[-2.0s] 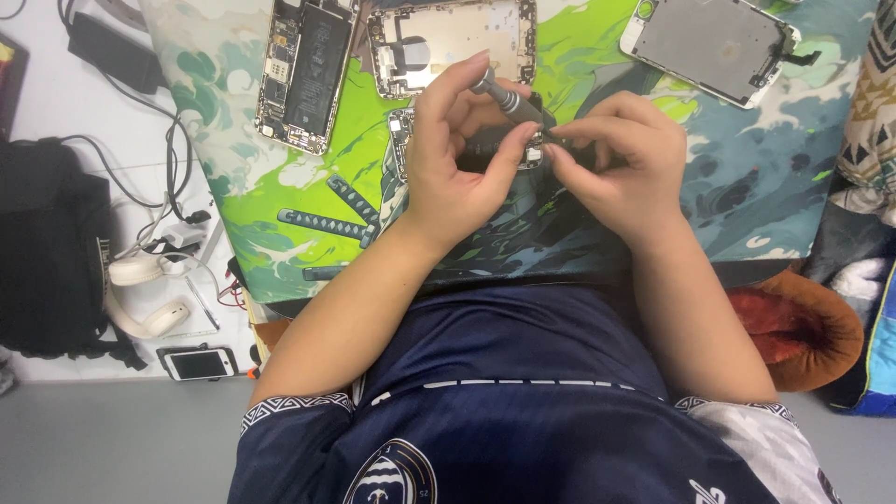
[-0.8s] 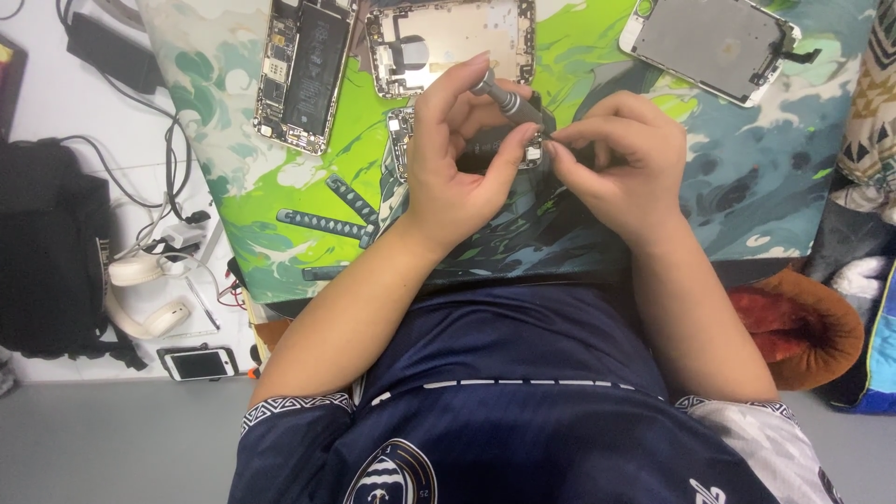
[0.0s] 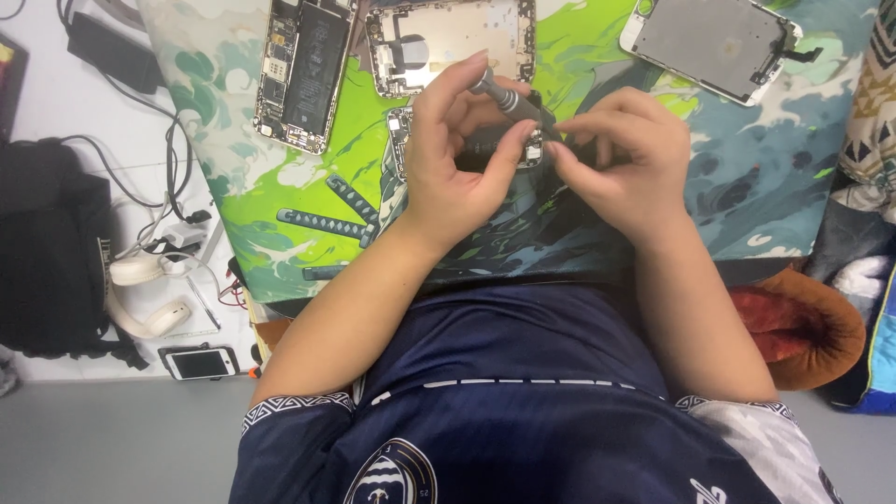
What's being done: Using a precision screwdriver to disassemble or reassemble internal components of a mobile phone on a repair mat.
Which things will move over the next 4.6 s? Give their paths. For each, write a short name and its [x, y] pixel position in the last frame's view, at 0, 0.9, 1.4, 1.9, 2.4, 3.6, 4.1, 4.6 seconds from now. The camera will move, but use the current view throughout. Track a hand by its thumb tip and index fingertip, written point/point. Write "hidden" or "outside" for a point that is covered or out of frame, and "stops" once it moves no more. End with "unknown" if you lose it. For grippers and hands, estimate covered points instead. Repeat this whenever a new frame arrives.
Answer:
grey precision screwdriver: [508, 101] hidden hidden hidden [424, 3] [500, 68] [499, 72] [505, 144]
left hand: [528, 127]/[485, 64] [538, 122]/[547, 86] [591, 125]/[600, 121] [568, 120]/[603, 81] [439, 29]/outside [526, 99]/[459, 13] [525, 102]/[460, 15] [516, 163]/[505, 119]
right hand: [548, 136]/[560, 132] [531, 167]/[556, 150] [551, 149]/[572, 155] [549, 150]/[572, 156] [518, 158]/[548, 154] [545, 126]/[553, 130] [542, 130]/[558, 120] [542, 139]/[549, 136]

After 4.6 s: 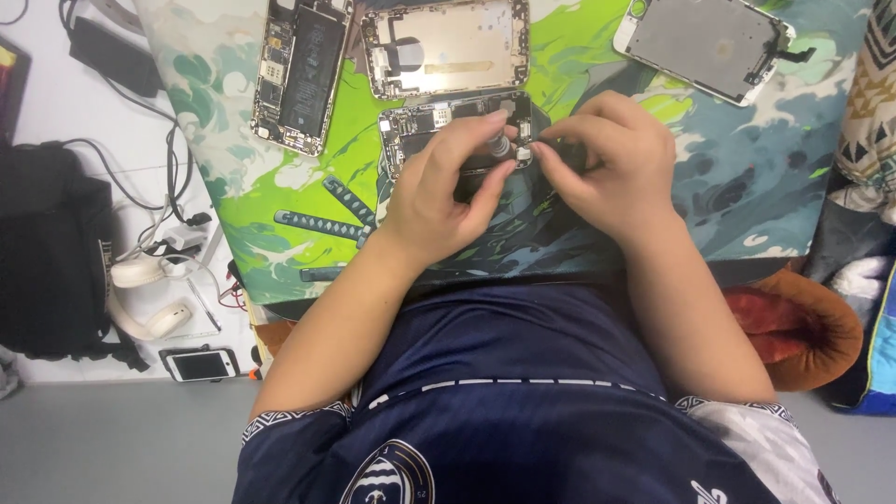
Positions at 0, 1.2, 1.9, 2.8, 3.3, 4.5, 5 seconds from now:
grey precision screwdriver: [498, 146] [512, 153] hidden hidden [463, 107] [420, 80] hidden
left hand: [511, 164]/[498, 120] [518, 168]/[516, 132] [521, 170]/[546, 184] [509, 179]/[545, 182] [482, 130]/[439, 69] [435, 97]/[407, 50] [424, 141]/[457, 91]
right hand: [537, 141]/[544, 138] [534, 137]/[545, 140] [535, 135]/[545, 138] [536, 136]/[544, 139] [535, 137]/[543, 139] [508, 161]/[528, 140] [509, 161]/[529, 139]

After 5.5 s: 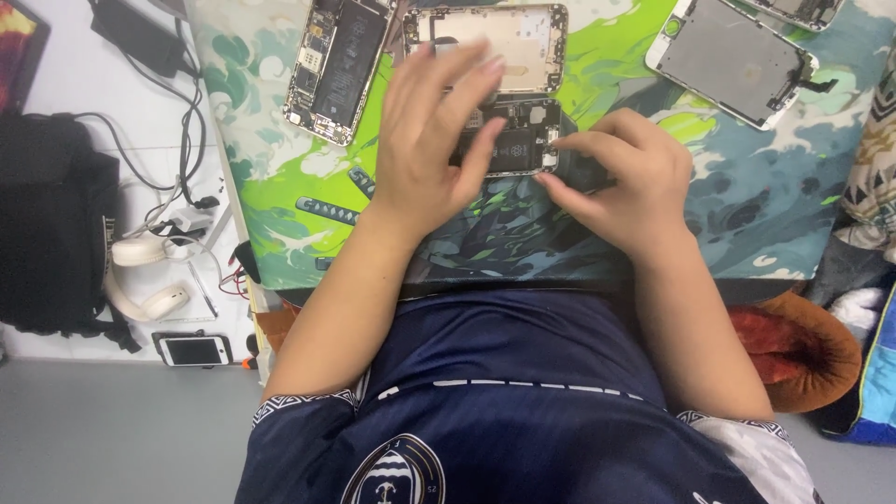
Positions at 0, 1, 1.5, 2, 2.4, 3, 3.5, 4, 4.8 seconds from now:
grey precision screwdriver: hidden [491, 80] [499, 85] [512, 100] [509, 96] [505, 90] [503, 85] [512, 91] [502, 93]
left hand: [500, 114]/[492, 72] [504, 100]/[486, 51] [507, 103]/[497, 59] [512, 112]/[518, 81] [491, 136]/[533, 106] [515, 108]/[511, 73] [510, 102]/[502, 58] [520, 112]/[516, 69] [518, 116]/[500, 65]
right hand: [535, 166]/[557, 144] [565, 144]/[567, 149] [554, 149]/[558, 152] [553, 149]/[557, 153] [554, 149]/[558, 152] [554, 150]/[559, 152] [555, 144]/[558, 146] [551, 146]/[557, 148] [581, 134]/[576, 132]

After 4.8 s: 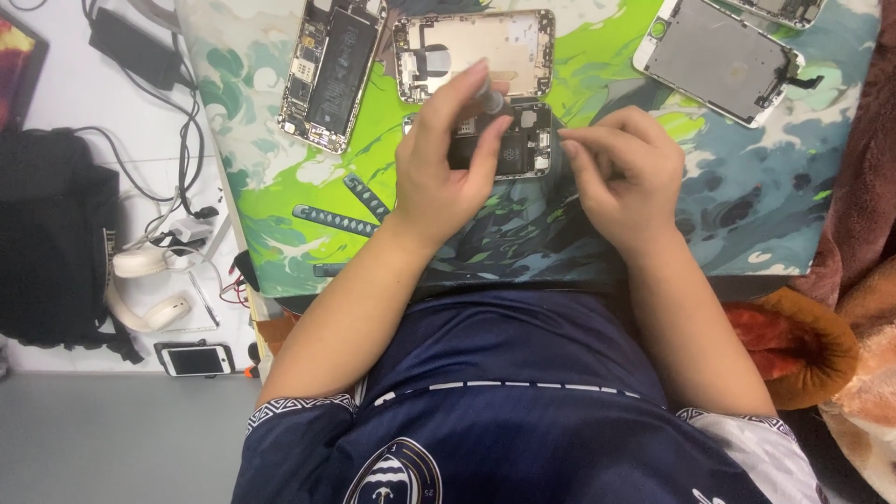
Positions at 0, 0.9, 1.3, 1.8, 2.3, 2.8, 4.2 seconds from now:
grey precision screwdriver: [489, 99] [509, 109] [510, 111] [510, 113] [510, 115] [497, 104] [536, 135]
left hand: [505, 120]/[484, 73] [515, 124]/[513, 90] [521, 141]/[565, 114] [490, 152]/[541, 109] [518, 128]/[511, 90] [508, 125]/[472, 68] [538, 147]/[552, 108]
right hand: [569, 137]/[564, 135] [549, 144]/[558, 146] [559, 145]/[558, 144] [549, 143]/[557, 143] [547, 144]/[551, 140] [563, 138]/[565, 147] [550, 168]/[563, 173]

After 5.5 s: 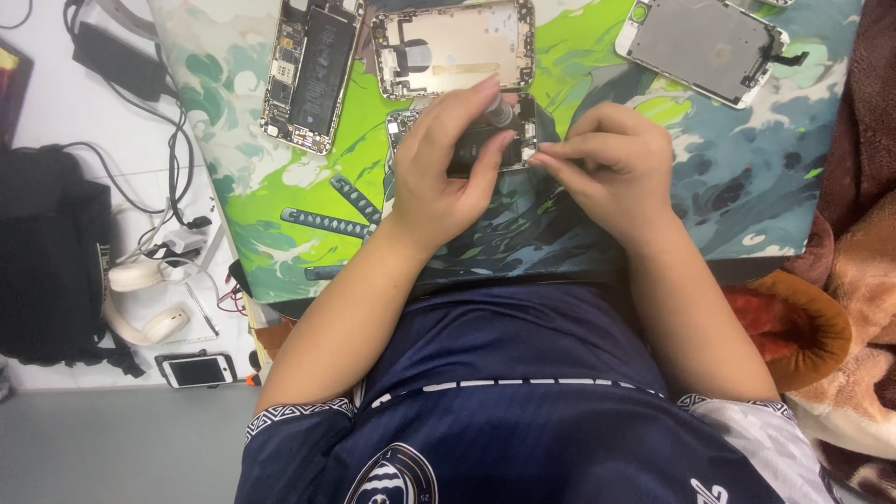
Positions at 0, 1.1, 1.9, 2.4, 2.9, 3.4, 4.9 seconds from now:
grey precision screwdriver: [498, 113] [518, 142] [516, 146] [515, 148] [516, 148] hidden [516, 140]
left hand: [512, 133]/[496, 91] [523, 156]/[526, 118] [515, 179]/[560, 152] [527, 162]/[529, 121] [527, 157]/[533, 120] [489, 186]/[539, 164] [527, 162]/[512, 113]
right hand: [529, 156]/[545, 152] [531, 165]/[546, 164] [543, 153]/[552, 163] [537, 153]/[547, 160] [537, 156]/[545, 161] [538, 152]/[553, 169] [526, 167]/[543, 164]

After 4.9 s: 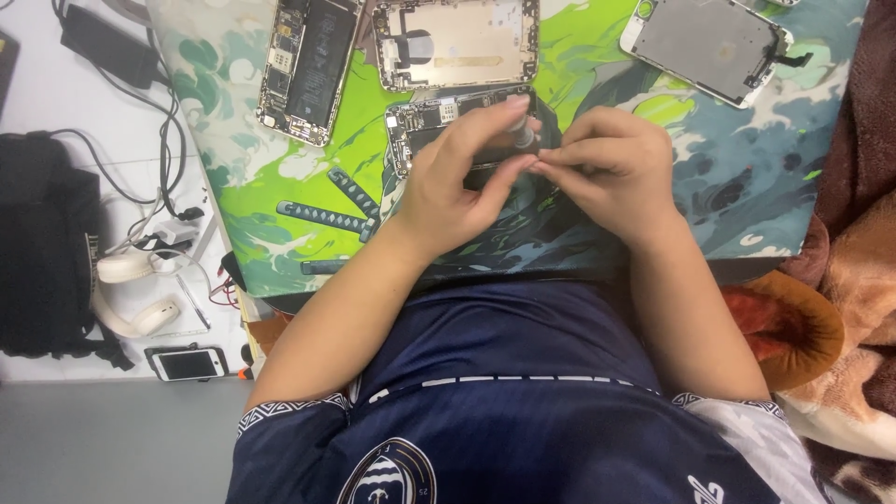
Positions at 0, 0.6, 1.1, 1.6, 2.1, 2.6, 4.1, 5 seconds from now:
left hand: [531, 158]/[519, 107] [528, 142]/[538, 101] [528, 147]/[537, 104] [529, 147]/[545, 110] [510, 191]/[569, 162] [500, 171]/[548, 132] [525, 143]/[538, 99] [527, 147]/[536, 108]
right hand: [529, 162]/[546, 160] [545, 142]/[548, 144] [543, 149]/[550, 152] [542, 148]/[548, 153] [552, 145]/[563, 162] [535, 150]/[555, 160] [541, 146]/[546, 151] [542, 146]/[547, 152]

